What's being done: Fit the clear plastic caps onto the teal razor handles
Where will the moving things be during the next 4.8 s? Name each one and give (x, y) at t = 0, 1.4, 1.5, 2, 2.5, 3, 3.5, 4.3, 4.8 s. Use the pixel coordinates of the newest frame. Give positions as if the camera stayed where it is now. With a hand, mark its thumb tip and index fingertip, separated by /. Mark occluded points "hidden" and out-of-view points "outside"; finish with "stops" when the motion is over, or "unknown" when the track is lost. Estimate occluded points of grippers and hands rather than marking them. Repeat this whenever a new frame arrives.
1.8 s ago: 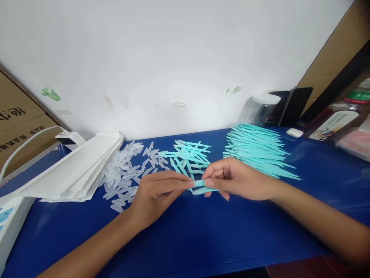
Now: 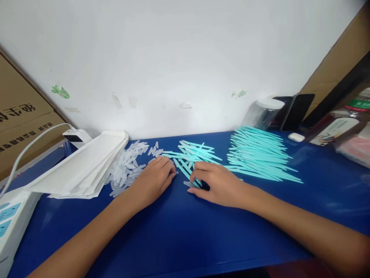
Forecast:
bunch of teal razor handles: hidden hidden hidden hidden hidden hidden (263, 149) (226, 149) (216, 172)
clear plastic cap: (188, 184) (193, 168) (194, 170) (200, 166) (196, 179) hidden hidden hidden hidden
clear plastic cap: (175, 172) (193, 177) (193, 177) (200, 191) (197, 186) (193, 176) (192, 175) (184, 169) (186, 172)
left hand: (175, 173)/(174, 177) (193, 179)/(194, 184) (193, 179)/(194, 184) (202, 194)/(200, 199) (198, 191)/(198, 198) (195, 179)/(193, 185) (193, 178)/(192, 182) (185, 171)/(184, 175) (188, 173)/(181, 179)
right hand: (191, 192)/(192, 185) (197, 169)/(196, 168) (198, 169)/(196, 170) (197, 171)/(196, 175) (199, 182)/(190, 178) (235, 150)/(237, 151) (258, 160)/(262, 159) (229, 155)/(227, 155) (219, 174)/(218, 177)

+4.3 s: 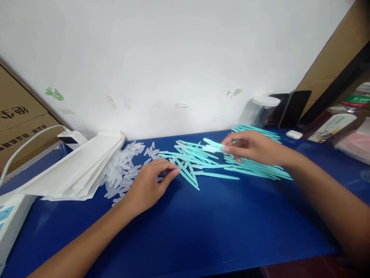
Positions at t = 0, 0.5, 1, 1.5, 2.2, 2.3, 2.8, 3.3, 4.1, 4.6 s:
bunch of teal razor handles: (221, 148) (211, 171) (211, 171) (206, 166) (205, 165) (206, 165) (206, 164) (204, 167) (203, 170) (200, 172)
clear plastic cap: (179, 168) (180, 171) (182, 171) (180, 173) (179, 172) (179, 172) (179, 173) (178, 174) (180, 175) (184, 177)
left hand: (180, 171)/(179, 175) (182, 173)/(176, 179) (183, 174)/(178, 186) (178, 168)/(167, 186) (178, 168)/(165, 185) (178, 168)/(165, 185) (177, 169)/(164, 185) (177, 169)/(164, 185) (181, 169)/(167, 187) (184, 169)/(172, 189)
right hand: (224, 153)/(223, 154) (214, 173)/(213, 176) (214, 172)/(212, 174) (214, 171)/(205, 167) (213, 169)/(205, 166) (214, 169)/(206, 165) (213, 169)/(206, 164) (213, 171)/(204, 167) (212, 174)/(203, 171) (210, 176)/(198, 173)

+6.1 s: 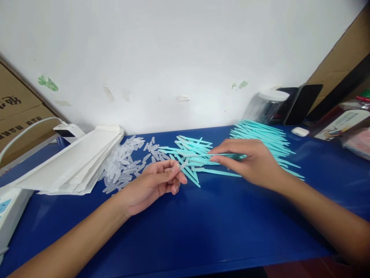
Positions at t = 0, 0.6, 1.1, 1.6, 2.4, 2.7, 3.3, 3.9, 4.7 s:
bunch of teal razor handles: (209, 157) (210, 158) (208, 162) (209, 156) (208, 158) (206, 163) (204, 165) (214, 149) (213, 149)
clear plastic cap: hidden hidden hidden hidden hidden hidden hidden (159, 177) (184, 166)
left hand: (181, 168)/(178, 176) (176, 159)/(179, 172) (178, 158)/(173, 173) (175, 156)/(170, 168) (178, 160)/(174, 170) (183, 166)/(177, 175) (174, 157)/(178, 171) (164, 180)/(158, 177) (182, 171)/(179, 164)
right hand: (212, 160)/(210, 158) (215, 162)/(210, 158) (213, 164)/(209, 164) (214, 158)/(212, 158) (212, 160)/(209, 161) (210, 164)/(207, 164) (207, 164)/(206, 165) (216, 150)/(216, 152) (215, 151)/(214, 153)

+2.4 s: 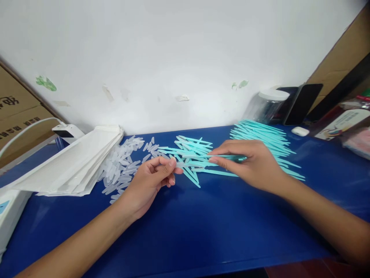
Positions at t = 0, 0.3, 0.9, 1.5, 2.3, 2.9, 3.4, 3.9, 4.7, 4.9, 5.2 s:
bunch of teal razor handles: (208, 158) (206, 164) (204, 166) (213, 149) (213, 149) (210, 155) (208, 159) (203, 166) (204, 150) (199, 153) (199, 153)
clear plastic cap: hidden hidden hidden (159, 178) (184, 167) (183, 164) (184, 168) (188, 174) hidden hidden hidden
left hand: (178, 161)/(174, 171) (182, 166)/(177, 176) (174, 158)/(178, 172) (164, 181)/(158, 177) (182, 172)/(178, 165) (179, 166)/(176, 163) (181, 166)/(179, 168) (187, 172)/(181, 175) (163, 148)/(156, 149) (157, 153)/(155, 148) (166, 165)/(167, 157)
right hand: (212, 161)/(209, 161) (210, 164)/(207, 165) (207, 165)/(206, 166) (216, 150)/(216, 152) (215, 151)/(214, 154) (215, 154)/(213, 156) (211, 158)/(208, 160) (207, 167)/(202, 165) (208, 152)/(201, 149) (209, 153)/(203, 149) (232, 131)/(228, 132)

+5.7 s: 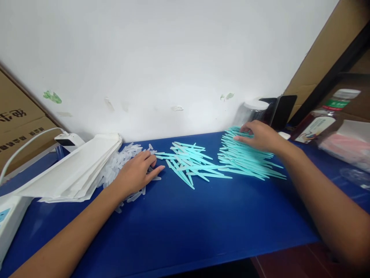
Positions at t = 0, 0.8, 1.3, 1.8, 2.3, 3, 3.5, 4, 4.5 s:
bunch of teal razor handles: hidden hidden (249, 139) (247, 134) (204, 149) (202, 150) (203, 150) (197, 162) (195, 167)
handful of clear plastic caps: hidden (151, 165) (149, 166) (146, 160) (145, 158) (173, 178) (173, 179) (169, 171) (171, 172)
left hand: (163, 167)/(153, 168) (162, 165)/(155, 169) (160, 163)/(154, 168) (154, 154)/(144, 165) (147, 144)/(146, 161) (176, 180)/(171, 180) (176, 184)/(171, 181) (174, 173)/(168, 178) (178, 175)/(166, 183)

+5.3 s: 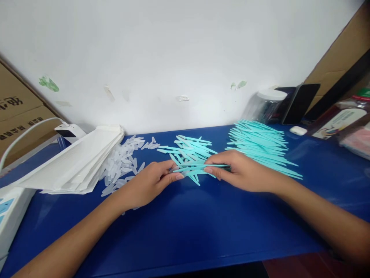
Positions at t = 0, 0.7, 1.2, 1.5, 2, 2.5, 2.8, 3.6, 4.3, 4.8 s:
bunch of teal razor handles: (200, 168) (197, 176) (204, 163) (206, 163) (202, 172) (201, 171) (201, 172) (203, 173) (203, 177) (200, 171)
handful of clear plastic caps: (175, 170) (176, 178) (175, 168) (169, 162) (166, 165) (165, 166) (168, 167) (174, 169) (169, 165) (156, 166)
left hand: (184, 173)/(169, 181) (189, 179)/(180, 188) (183, 172)/(170, 182) (174, 158)/(172, 171) (173, 151)/(173, 161) (172, 152)/(168, 165) (174, 152)/(169, 167) (183, 167)/(175, 174) (176, 154)/(173, 172) (161, 140)/(157, 171)
right hand: (206, 172)/(215, 179) (202, 179)/(205, 189) (211, 168)/(223, 179) (212, 168)/(225, 180) (208, 178)/(222, 190) (205, 176)/(222, 192) (205, 175)/(222, 191) (208, 178)/(228, 189) (208, 181)/(228, 191) (204, 175)/(224, 189)

